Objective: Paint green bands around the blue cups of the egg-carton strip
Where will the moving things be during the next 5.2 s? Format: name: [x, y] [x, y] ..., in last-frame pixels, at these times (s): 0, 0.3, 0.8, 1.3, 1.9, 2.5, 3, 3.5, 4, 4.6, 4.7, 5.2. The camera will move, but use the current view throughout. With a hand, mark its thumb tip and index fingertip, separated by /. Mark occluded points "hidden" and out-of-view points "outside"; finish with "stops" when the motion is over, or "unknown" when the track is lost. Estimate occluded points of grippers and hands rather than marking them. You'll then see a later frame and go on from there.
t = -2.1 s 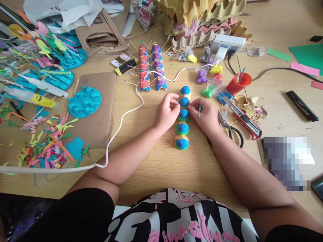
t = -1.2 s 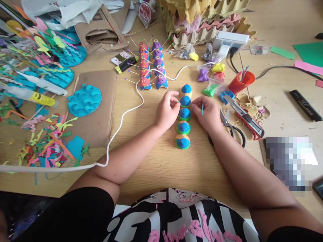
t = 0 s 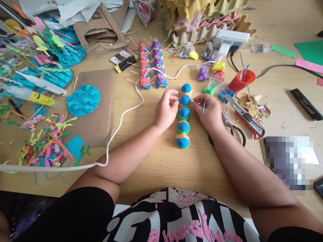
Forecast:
thin blue stick tool: [204, 106] [204, 106] [202, 106] [203, 105] [203, 106] [210, 105] [208, 93] [208, 98] [206, 100] [204, 102] stops
left hand: [175, 102]/[177, 94] [175, 103]/[177, 94] [174, 103]/[177, 95] [172, 105]/[177, 95] [175, 103]/[178, 95] [183, 98]/[183, 92] [184, 100]/[183, 99] stops
right hand: [193, 104]/[193, 101] [193, 104]/[193, 101] [193, 103]/[192, 101] [197, 104]/[194, 101] [194, 107]/[195, 105] [192, 100]/[202, 101] [214, 85]/[208, 91] [201, 96]/[204, 100] [197, 99]/[200, 102] [191, 102]/[196, 102] [191, 101]/[196, 102] [188, 103]/[193, 104]

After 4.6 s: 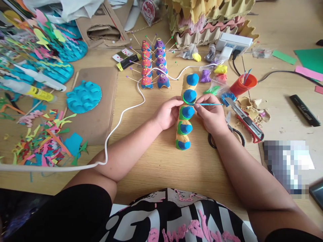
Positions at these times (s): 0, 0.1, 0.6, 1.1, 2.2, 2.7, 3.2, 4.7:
left hand: [183, 101]/[183, 100] [183, 101]/[184, 100] [184, 101]/[184, 100] [186, 100]/[184, 102] [189, 100]/[186, 102] [188, 98]/[186, 102] [187, 96]/[185, 102] [189, 97]/[186, 104]
right hand: [193, 104]/[198, 104] [194, 103]/[198, 104] [190, 105]/[195, 106] [191, 106]/[194, 105] [194, 104]/[195, 105] [191, 105]/[193, 106] [192, 105]/[194, 107] [190, 106]/[193, 109]

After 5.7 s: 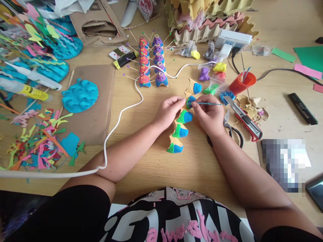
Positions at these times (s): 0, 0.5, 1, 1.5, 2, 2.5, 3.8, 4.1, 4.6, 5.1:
right hand: [191, 102]/[194, 104] [192, 103]/[193, 104] [193, 101]/[196, 104] [195, 100]/[199, 103] stops

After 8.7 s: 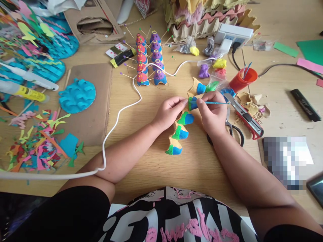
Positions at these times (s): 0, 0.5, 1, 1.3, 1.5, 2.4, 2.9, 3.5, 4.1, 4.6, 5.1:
right hand: [198, 98]/[201, 104] [191, 98]/[199, 104] [197, 97]/[202, 104] [195, 97]/[199, 104] [194, 97]/[199, 104] [189, 100]/[197, 107] [192, 99]/[197, 107] [193, 100]/[198, 108] [190, 99]/[197, 107] [191, 99]/[196, 106] [194, 99]/[198, 106]

